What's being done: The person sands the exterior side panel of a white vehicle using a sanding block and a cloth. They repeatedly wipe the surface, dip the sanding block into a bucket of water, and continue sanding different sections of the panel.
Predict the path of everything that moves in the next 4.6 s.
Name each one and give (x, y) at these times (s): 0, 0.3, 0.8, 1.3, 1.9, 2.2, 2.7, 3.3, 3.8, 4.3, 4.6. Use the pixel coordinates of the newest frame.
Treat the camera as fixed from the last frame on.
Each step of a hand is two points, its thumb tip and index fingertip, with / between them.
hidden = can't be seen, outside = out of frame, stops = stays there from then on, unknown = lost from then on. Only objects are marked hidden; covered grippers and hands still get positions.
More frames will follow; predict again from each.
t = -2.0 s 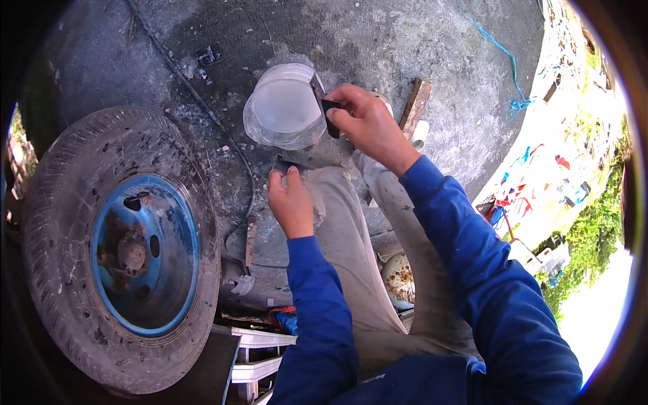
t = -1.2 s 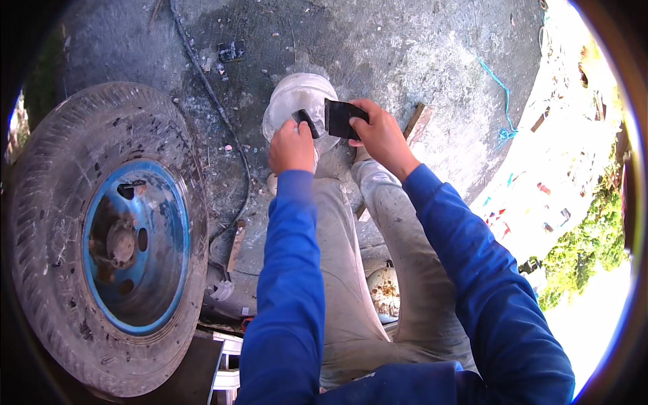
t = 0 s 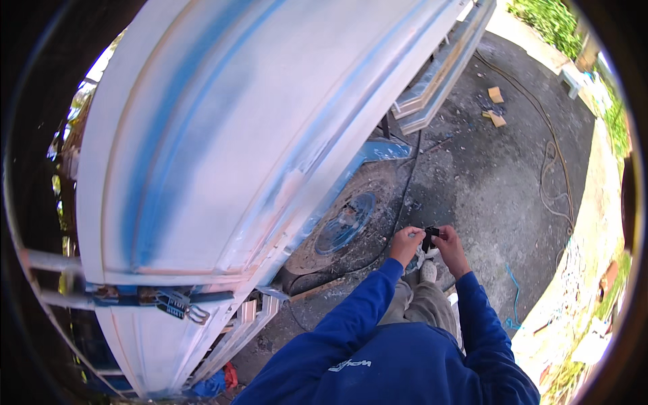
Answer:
black sanding block: (430, 238) (425, 215) (393, 248) (352, 278) (187, 245) (154, 238) (160, 225) (178, 255) (140, 254) (127, 243) (140, 241)
grey-blue cloth: (415, 259) (418, 261) (391, 276) (356, 307) (325, 351) (325, 354) (324, 356) (328, 361) (327, 361) (340, 357) (328, 345)
left hand: (422, 234)/(421, 234) (415, 223)/(408, 222) (388, 250)/(387, 252) (348, 282)/(346, 285) (318, 333)/(319, 334) (321, 338)/(319, 339) (319, 345)/(319, 348) (325, 349)/(326, 353) (323, 347)/(323, 349) (337, 344)/(336, 343) (326, 340)/(323, 333)
right hand: (433, 239)/(434, 234) (434, 216)/(436, 213) (391, 245)/(390, 241) (345, 278)/(343, 273) (183, 254)/(193, 248) (151, 246)/(162, 237) (156, 232)/(171, 229) (172, 258)/(183, 250) (139, 262)/(147, 248) (136, 257)/(142, 239) (143, 257)/(151, 239)

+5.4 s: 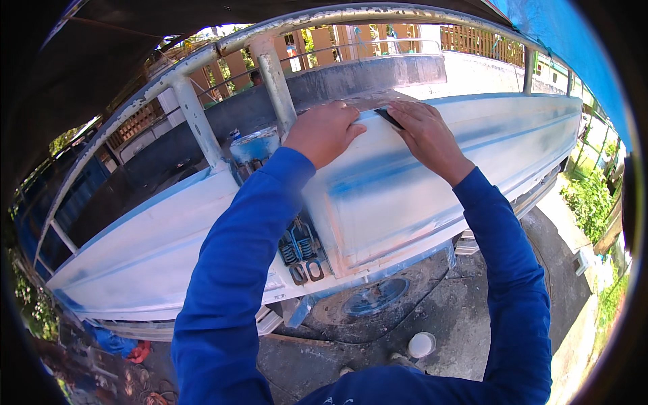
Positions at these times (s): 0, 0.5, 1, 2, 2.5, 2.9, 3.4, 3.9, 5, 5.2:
black sanding block: (389, 117) (313, 136) (312, 133) (302, 154) (297, 142) (298, 143) (390, 114) (455, 105) (515, 94) (518, 94)
grey-blue cloth: (290, 351) (263, 298) hidden hidden hidden (314, 364) (312, 273) (341, 119) (320, 117) (323, 125)
left hand: (353, 128)/(356, 112) (265, 291)/(263, 278) (296, 376)/(296, 375) (303, 390)/(303, 391) (299, 377)/(299, 377) (313, 351)/(312, 345) (304, 292)/(307, 242) (335, 131)/(341, 93) (325, 116)/(315, 104) (322, 114)/(312, 108)
right hand: (399, 122)/(391, 107) (309, 150)/(311, 127) (317, 143)/(317, 133) (327, 162)/(306, 150) (315, 198)/(291, 156) (300, 202)/(297, 147) (374, 151)/(390, 110) (439, 126)/(458, 98) (520, 93)/(515, 98) (425, 114)/(423, 112)

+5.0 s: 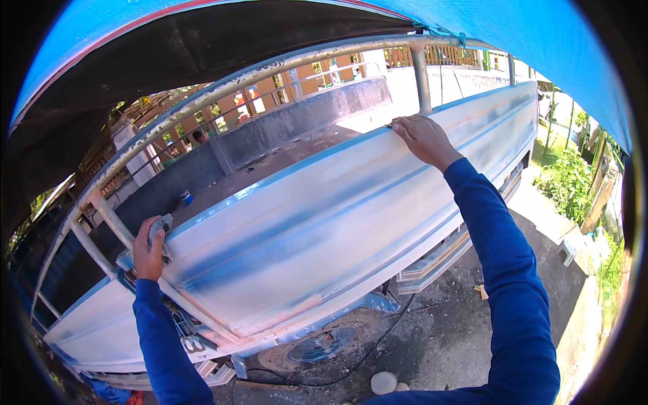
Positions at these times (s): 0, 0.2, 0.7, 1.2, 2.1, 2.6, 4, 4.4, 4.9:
black sanding block: (392, 127) (399, 124) (416, 120) (390, 133) (394, 130) hidden (444, 148) (201, 211) (343, 145)
grey-blue cloth: (160, 231) (167, 235) (173, 228) (167, 238) (164, 239) (171, 233) (365, 144) (161, 231) (165, 227)
left hand: (160, 232)/(159, 218) (158, 230)/(160, 219) (166, 231)/(167, 215) (161, 248)/(159, 228) (160, 251)/(156, 229) (160, 238)/(165, 221) (362, 157)/(370, 144) (160, 228)/(157, 215) (164, 235)/(159, 219)
right hand: (395, 124)/(397, 131) (251, 202)/(258, 195) (412, 122)/(415, 127) (394, 139)/(393, 137) (400, 122)/(401, 130) (208, 237)/(205, 226) (450, 170)/(447, 155) (209, 243)/(200, 220) (340, 139)/(346, 143)

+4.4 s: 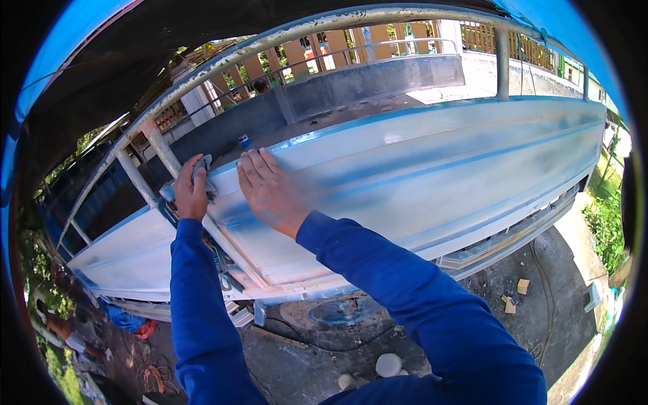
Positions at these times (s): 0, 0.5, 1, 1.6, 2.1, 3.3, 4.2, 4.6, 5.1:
black sanding block: (246, 155) (404, 110) (231, 167) (352, 136) (477, 345) (395, 330) (240, 161) (381, 120) (377, 129)
grey-blue cloth: (202, 172) (206, 168) (203, 289) hidden hidden (383, 353) (283, 361) (270, 341) (297, 267)
left hand: (201, 169)/(200, 156) (204, 176)/(201, 159) (190, 294)/(189, 278) (223, 179)/(220, 166) (481, 113)/(483, 101) (396, 332)/(391, 333) (291, 345)/(291, 349) (275, 344)/(275, 335) (293, 274)/(302, 255)
right hand: (250, 188)/(244, 164) (402, 103)/(407, 108) (237, 174)/(244, 169) (369, 155)/(355, 133) (482, 348)/(482, 340) (400, 323)/(400, 324) (206, 200)/(219, 162) (351, 124)/(391, 100) (364, 145)/(385, 110)

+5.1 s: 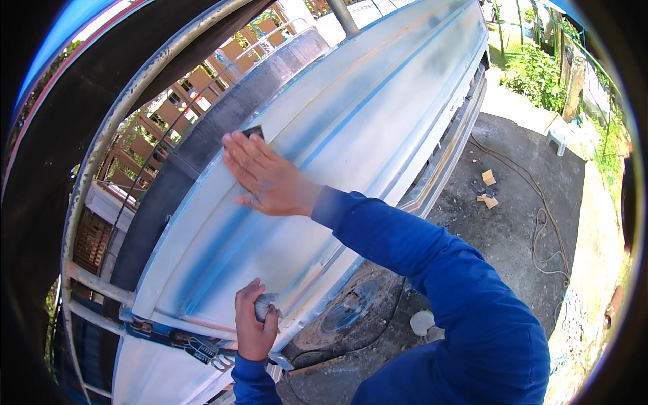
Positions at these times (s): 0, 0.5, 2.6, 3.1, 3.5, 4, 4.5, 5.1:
black sanding block: (252, 135) (340, 49) hidden hidden (437, 10) (419, 6) (398, 20) (356, 40)
grey-blue cloth: (265, 307) (222, 178) hidden (257, 111) (256, 124) (239, 154) (233, 158) (240, 157)
left hand: (267, 315)/(261, 293) (225, 176)/(220, 146) (250, 140)/(231, 140) (268, 123)/(241, 120) (267, 123)/(243, 116) (240, 155)/(225, 139) (238, 153)/(222, 140) (246, 155)/(228, 140)
right hand: (248, 158)/(249, 112) (335, 78)/(337, 44) unknown

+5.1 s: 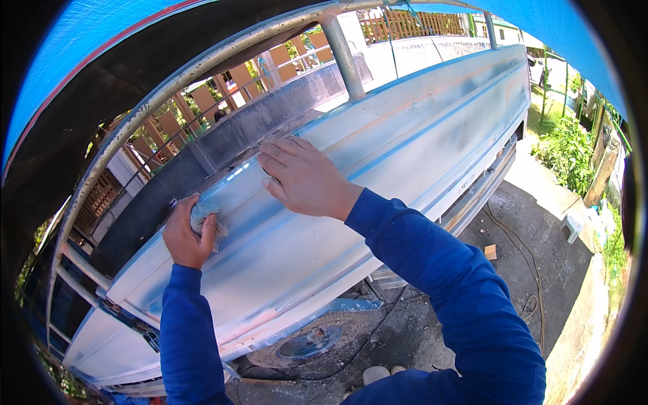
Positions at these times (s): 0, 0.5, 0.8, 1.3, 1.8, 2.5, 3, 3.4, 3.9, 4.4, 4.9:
black sanding block: (349, 110) (289, 138) (280, 148) (327, 111) (259, 163) (431, 88) (474, 252) (469, 250) (470, 274) (396, 313) (351, 390)
grey-blue cloth: (205, 217) (203, 218) (207, 219) (221, 211) (201, 220) hidden hidden (343, 112) (255, 239) (406, 342) outside
left hand: (210, 216)/(196, 198) (213, 218)/(194, 199) (214, 218)/(197, 199) (227, 210)/(210, 196) (203, 216)/(193, 200) (321, 134)/(320, 123) (449, 86)/(453, 82) (342, 126)/(346, 112) (247, 235)/(242, 219) (401, 318)/(399, 318) (350, 388)/(349, 390)
right hand: (272, 177)/(269, 154) (292, 146)/(291, 133) (276, 151)/(294, 140) (330, 116)/(330, 107) (242, 216)/(234, 177) (421, 115)/(429, 88) (478, 257)/(474, 246) (470, 256)/(466, 242) (476, 269)/(468, 264) (405, 306)/(394, 302) (389, 115)/(408, 96)

